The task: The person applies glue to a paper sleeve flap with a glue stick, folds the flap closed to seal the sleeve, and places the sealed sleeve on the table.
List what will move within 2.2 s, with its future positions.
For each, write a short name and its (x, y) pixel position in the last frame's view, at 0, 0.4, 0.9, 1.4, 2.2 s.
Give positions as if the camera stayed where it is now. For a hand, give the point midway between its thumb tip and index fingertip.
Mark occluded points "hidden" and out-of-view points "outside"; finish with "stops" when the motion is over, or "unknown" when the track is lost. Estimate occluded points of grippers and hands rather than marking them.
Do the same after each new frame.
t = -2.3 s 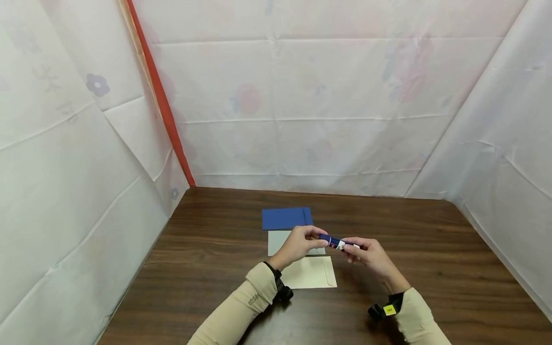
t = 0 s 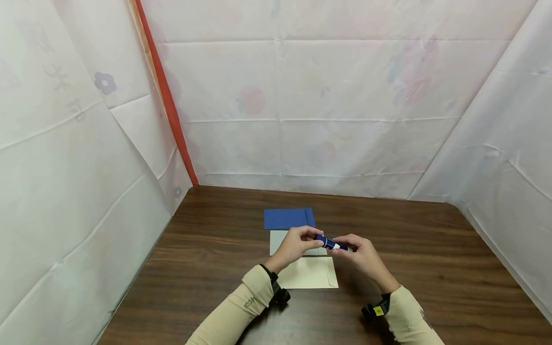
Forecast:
blue glue stick: (333, 244) (333, 247) (339, 244) (352, 243) (369, 248)
left hand: (317, 240) (317, 241) (314, 240) (308, 237) (300, 236)
right hand: (325, 248) (325, 250) (334, 247) (346, 245) (365, 250)

